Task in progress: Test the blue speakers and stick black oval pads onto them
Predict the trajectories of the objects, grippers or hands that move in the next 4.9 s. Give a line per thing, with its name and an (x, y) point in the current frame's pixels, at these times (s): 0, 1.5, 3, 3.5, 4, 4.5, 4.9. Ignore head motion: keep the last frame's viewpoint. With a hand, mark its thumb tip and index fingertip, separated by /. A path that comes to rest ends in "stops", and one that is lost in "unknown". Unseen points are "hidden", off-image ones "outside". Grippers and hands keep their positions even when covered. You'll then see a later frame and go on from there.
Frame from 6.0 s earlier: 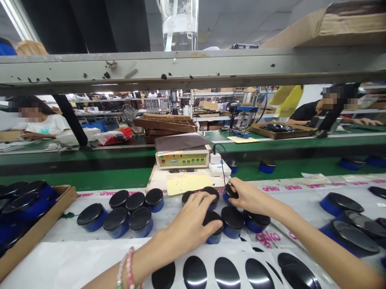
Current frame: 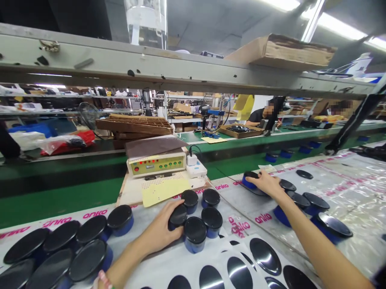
blue speaker with black top: (177, 217) (180, 207) (125, 248) stops
blue speaker with black top: (189, 201) hidden (196, 199) (197, 198) (198, 198) (200, 198) (201, 195)
left hand: (181, 228)/(185, 201) (180, 221)/(178, 192) (165, 208)/(159, 194) (163, 192)/(158, 186) (154, 186)/(151, 180) (171, 196)/(166, 180) (170, 188)/(166, 177)
right hand: (249, 178)/(257, 181) (176, 200)/(179, 199) (194, 196)/(197, 197) stops

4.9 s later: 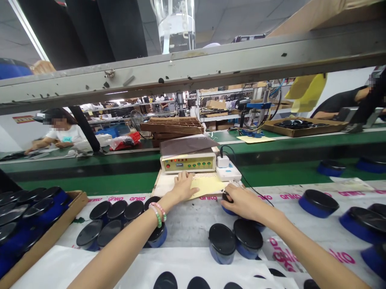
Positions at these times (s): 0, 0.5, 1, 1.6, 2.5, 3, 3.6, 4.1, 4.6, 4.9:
blue speaker with black top: (229, 202) (230, 202) (232, 200) (219, 216) stops
blue speaker with black top: (257, 219) (257, 219) (257, 219) (256, 215) hidden hidden (225, 201) (231, 200) (237, 206) (237, 206)
blue speaker with black top: (222, 243) (222, 243) (222, 243) (224, 240) (216, 205) (213, 196) (182, 204) (176, 206) (170, 209) (170, 209)
left hand: (198, 188)/(194, 177) (200, 191)/(200, 183) (212, 192)/(205, 182) (230, 261)/(228, 216) (235, 224)/(227, 186) (215, 209)/(211, 172) (183, 216)/(186, 197) (193, 221)/(197, 200) (240, 258)/(236, 211) (264, 264)/(249, 213)
right hand: (224, 199)/(229, 202) (227, 202)/(231, 201) (229, 202)/(234, 200) (246, 211)/(247, 204) (222, 203)/(234, 205) (214, 191)/(217, 188) (244, 165)/(249, 169) (239, 209)/(236, 202) (264, 181)/(271, 184) (304, 193)/(311, 194)

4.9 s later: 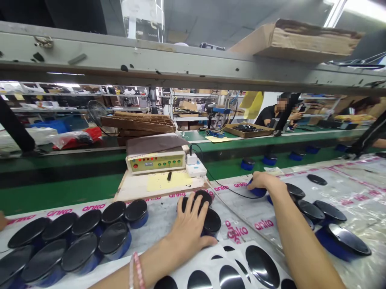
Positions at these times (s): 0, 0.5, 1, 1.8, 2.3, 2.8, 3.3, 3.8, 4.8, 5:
blue speaker with black top: (185, 207) (187, 209) (185, 211) (174, 203) (142, 234) (133, 229) stops
blue speaker with black top: (258, 187) (216, 181) (236, 188) (233, 188) (233, 188) (225, 179) (172, 195) (166, 192) (161, 193) (168, 195)
left hand: (220, 242)/(210, 202) (194, 217)/(190, 188) (191, 227)/(186, 196) (185, 215)/(182, 191) (128, 247)/(151, 230) (191, 213)/(194, 195) (163, 190)/(186, 186) (163, 178)/(176, 176) (178, 211)/(162, 172) (179, 214)/(174, 176)
right hand: (248, 180)/(252, 180) (215, 188)/(217, 179) (227, 181)/(231, 179) (175, 199)/(179, 194) (225, 169)/(232, 170) (222, 175)/(229, 171) (206, 174)/(209, 192) (186, 232)/(186, 220) (189, 201)/(201, 218) (186, 195)/(181, 200)

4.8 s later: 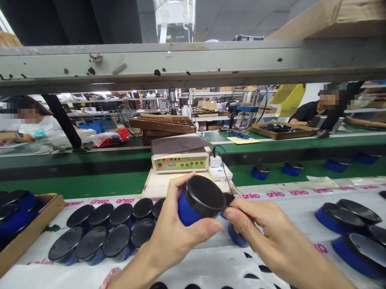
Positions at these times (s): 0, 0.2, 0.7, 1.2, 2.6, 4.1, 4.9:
blue speaker with black top: (201, 201) (205, 202) (208, 197) (200, 191) (231, 237) (213, 227) (220, 227)
blue speaker with black top: hidden hidden hidden hidden (251, 174) (251, 174) (243, 166)
left hand: (219, 222)/(197, 177) (217, 224)/(214, 182) (207, 224)/(239, 222) (193, 209)/(224, 201) (203, 245)/(181, 230) (219, 239)/(219, 219) (216, 213)/(218, 193)
right hand: (228, 211)/(242, 233) (222, 203)/(215, 207) (217, 203)/(209, 201) (216, 203)/(213, 206) (289, 154)/(298, 176) (244, 170)/(254, 172) (236, 165)/(244, 164)

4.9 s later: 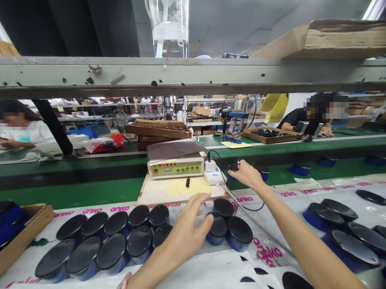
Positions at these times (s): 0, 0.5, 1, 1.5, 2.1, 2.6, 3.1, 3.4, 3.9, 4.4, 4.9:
blue speaker with black top: (223, 210) (223, 210) (223, 210) (223, 210) (223, 210) (223, 210) (224, 205) (231, 194) (209, 205) (191, 199) (179, 210)
blue speaker with black top: (239, 233) (239, 233) (239, 233) (239, 233) (239, 233) (239, 233) (239, 233) (239, 233) (239, 233) (239, 233) (234, 225)
blue speaker with black top: (235, 170) (183, 190) (195, 197) (199, 194) (199, 198) (179, 181) (207, 205) stops
left hand: (210, 216)/(212, 197) (183, 185)/(183, 175) (198, 194)/(197, 185) (206, 214)/(203, 177) (191, 210)/(203, 205) (188, 191)/(184, 169) (206, 216)/(209, 197) (219, 211)/(214, 183) (229, 222)/(228, 194) (198, 213)/(196, 185) (227, 244)/(207, 219)
right hand: (228, 169)/(236, 168) (221, 202)/(217, 214) (218, 210)/(230, 224) (210, 203)/(205, 199) (211, 204)/(213, 206) (255, 180)/(251, 181) (219, 209)/(223, 205) (230, 194)/(236, 193) (212, 199)/(224, 198) unknown

